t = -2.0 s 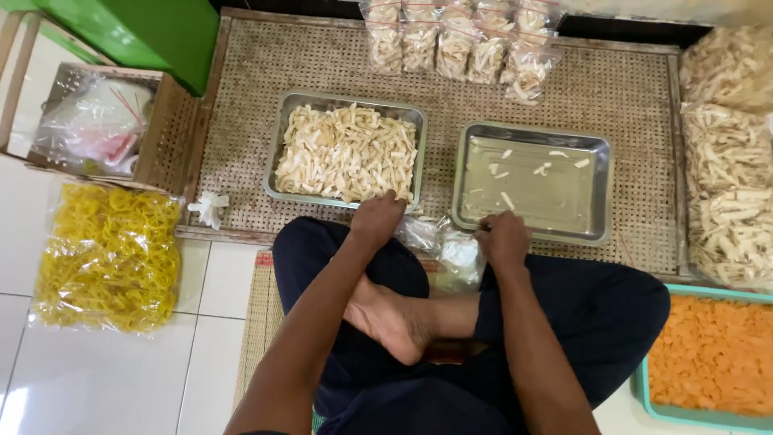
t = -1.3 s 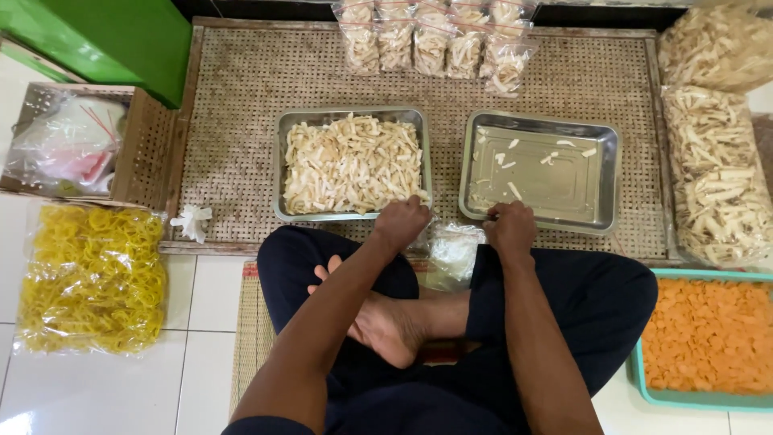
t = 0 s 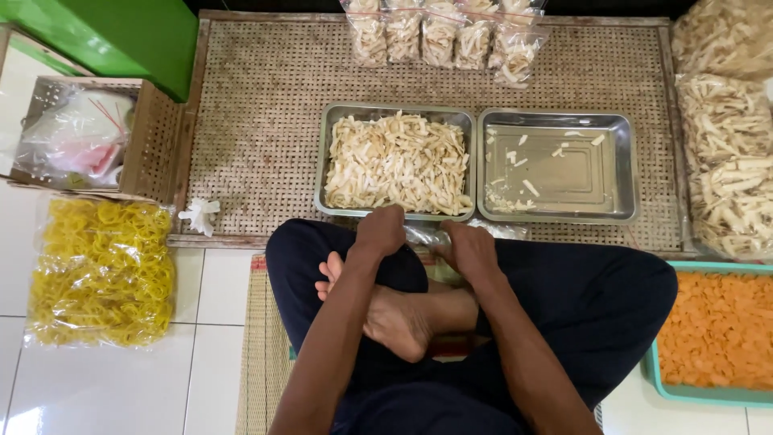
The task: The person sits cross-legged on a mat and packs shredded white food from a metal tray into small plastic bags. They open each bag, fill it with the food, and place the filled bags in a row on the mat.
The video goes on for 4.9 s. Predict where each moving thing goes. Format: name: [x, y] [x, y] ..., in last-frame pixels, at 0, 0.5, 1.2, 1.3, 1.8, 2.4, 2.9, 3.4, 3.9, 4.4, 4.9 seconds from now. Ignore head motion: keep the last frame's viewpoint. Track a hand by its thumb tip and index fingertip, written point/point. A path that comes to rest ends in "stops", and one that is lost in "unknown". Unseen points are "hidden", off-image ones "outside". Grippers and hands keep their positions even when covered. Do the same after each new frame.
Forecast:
small clear zip bag: [423, 237] [418, 227] [411, 208] [403, 204] [392, 190] [424, 222] [419, 222] [434, 222] [421, 209] [423, 207] [435, 193]
left hand: [397, 228]/[395, 231] [397, 208]/[398, 208] [397, 202]/[397, 203] [388, 197]/[389, 196] [365, 184]/[363, 188] [431, 229]/[419, 225] [412, 205]/[410, 211] [440, 239]/[435, 178] [411, 199]/[413, 199] [412, 199]/[416, 191] [441, 219]/[433, 167]
right hand: [434, 247]/[443, 232] [436, 221]/[431, 222] [436, 197]/[435, 186] [419, 202]/[422, 187] [418, 208]/[419, 204] [421, 207]/[426, 216] [424, 213]/[436, 218] [438, 207]/[447, 199] [431, 210]/[427, 208] [429, 216]/[437, 216] [431, 209]/[427, 207]

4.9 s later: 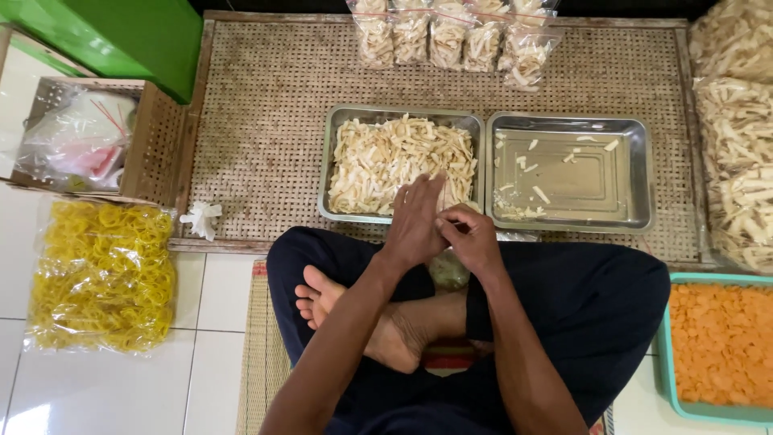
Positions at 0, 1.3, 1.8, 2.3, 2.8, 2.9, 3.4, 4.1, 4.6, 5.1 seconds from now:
small clear zip bag: [443, 203] [412, 179] [395, 176] [399, 178] [411, 183] [409, 184] [411, 185] [412, 179] [411, 173] [405, 176]
left hand: [449, 230]/[441, 177] [438, 201]/[410, 161] [425, 189]/[391, 160] [425, 196]/[395, 160] [434, 200]/[408, 164] [435, 200]/[409, 164] [441, 205]/[407, 159] [396, 178]/[397, 182] [402, 184]/[401, 173] [393, 188]/[396, 181]
right hand: [439, 219]/[435, 217] [437, 166]/[433, 160] [428, 171]/[442, 161] [451, 166]/[453, 163] [422, 174]/[424, 168] [420, 180]/[418, 174] [420, 179]/[415, 171] [413, 174]/[435, 144] [432, 173]/[422, 143] [414, 173]/[410, 150]

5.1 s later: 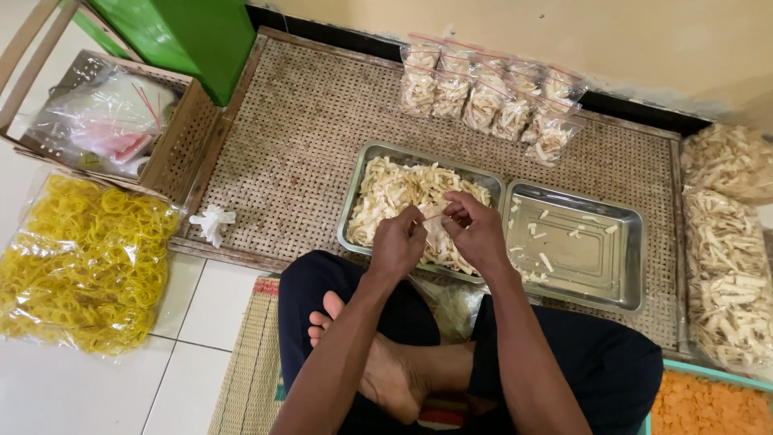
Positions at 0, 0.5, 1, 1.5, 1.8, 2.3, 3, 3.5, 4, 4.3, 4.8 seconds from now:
small clear zip bag: [434, 220] [415, 212] [422, 214] [426, 217] [432, 220] [429, 218] [428, 219] [440, 222] [445, 222] [460, 227] [458, 231]
left hand: [419, 229]/[423, 223] [393, 217]/[395, 211] [402, 218]/[407, 213] [411, 222]/[413, 220] [418, 227]/[419, 225] [419, 224]/[422, 224] [409, 220]/[413, 217] [428, 230]/[430, 228] [434, 230]/[437, 229] [447, 234]/[450, 232] [442, 231]/[446, 229]
right hand: [442, 220]/[444, 197] [465, 266]/[470, 254] [452, 261]/[460, 254] [475, 242]/[474, 237] [465, 223]/[470, 218] [444, 216]/[444, 215] [459, 254]/[466, 250] [488, 225]/[494, 221] [484, 248]/[491, 240] [462, 253]/[475, 252] [468, 252]/[468, 252]

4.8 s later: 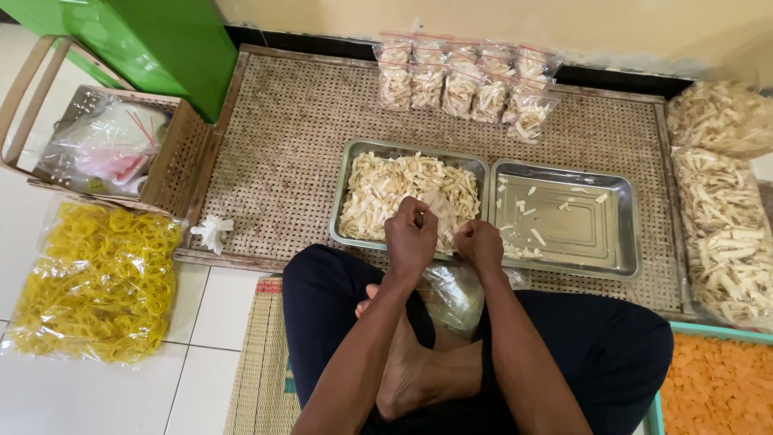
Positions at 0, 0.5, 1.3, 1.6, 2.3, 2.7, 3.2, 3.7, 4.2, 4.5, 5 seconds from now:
small clear zip bag: [438, 213] [438, 210] [428, 210] [424, 210] [423, 218] [421, 220] [415, 221] stops
left hand: [423, 215]/[426, 212] [425, 217]/[428, 215] [414, 217]/[417, 216] [413, 223]/[414, 222] [410, 227]/[410, 224] [410, 227]/[410, 225] [401, 221]/[402, 220] [401, 224]/[402, 222] [404, 225]/[404, 223] [398, 222]/[401, 219] [392, 220]/[394, 218]
right hand: [459, 236]/[460, 236] [472, 214]/[474, 214] [459, 237]/[461, 238] [461, 235]/[464, 234] [463, 226]/[464, 219] [426, 227]/[432, 228] [457, 246]/[469, 247] [459, 227]/[463, 223] [417, 219]/[421, 213] [453, 212]/[450, 206] [449, 239]/[459, 239]

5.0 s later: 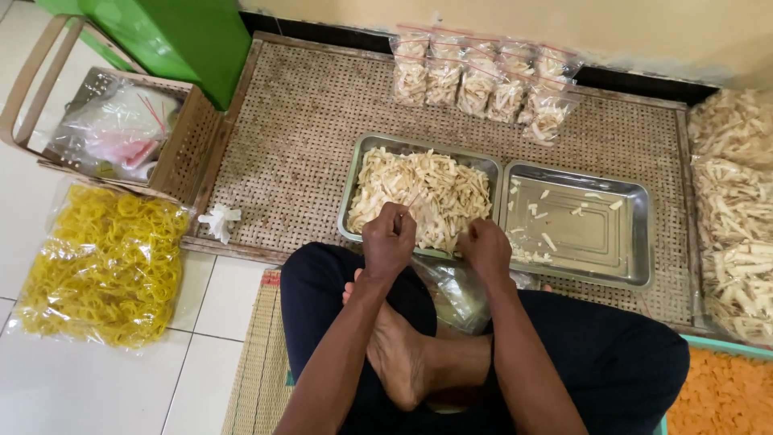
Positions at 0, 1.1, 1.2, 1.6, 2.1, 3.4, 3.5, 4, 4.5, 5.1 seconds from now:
right hand: [459, 237]/[469, 238] [421, 215]/[430, 212] [420, 216]/[430, 215] [415, 217]/[424, 217] [446, 213]/[447, 208] [484, 222]/[492, 212] [471, 220]/[481, 206] [442, 209]/[449, 209] [443, 233]/[448, 237] [458, 196]/[458, 196]

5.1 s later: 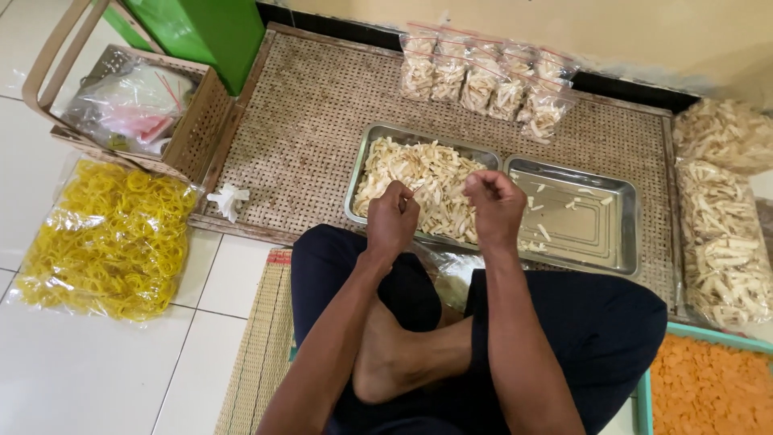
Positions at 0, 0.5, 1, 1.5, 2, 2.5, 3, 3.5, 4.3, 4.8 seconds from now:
small clear zip bag: [424, 198] [434, 196] [439, 189] [437, 193] [441, 192] [434, 192] [438, 193] [444, 193] [441, 191] [452, 175]
left hand: [408, 204]/[411, 201] [416, 194]/[420, 191] [422, 189]/[425, 185] [423, 193]/[423, 190] [427, 190]/[427, 187] [416, 189]/[418, 186] [423, 190]/[425, 187] [432, 193]/[435, 190] [427, 187]/[428, 184] [439, 174]/[441, 170]
right hand: [468, 179]/[467, 179] [466, 185]/[472, 184] [470, 215]/[475, 216] [478, 182]/[479, 176] [464, 183]/[465, 182] [457, 215]/[459, 220] [456, 220]/[457, 215] [480, 195]/[482, 189] [444, 219]/[453, 220] [486, 177]/[488, 173]

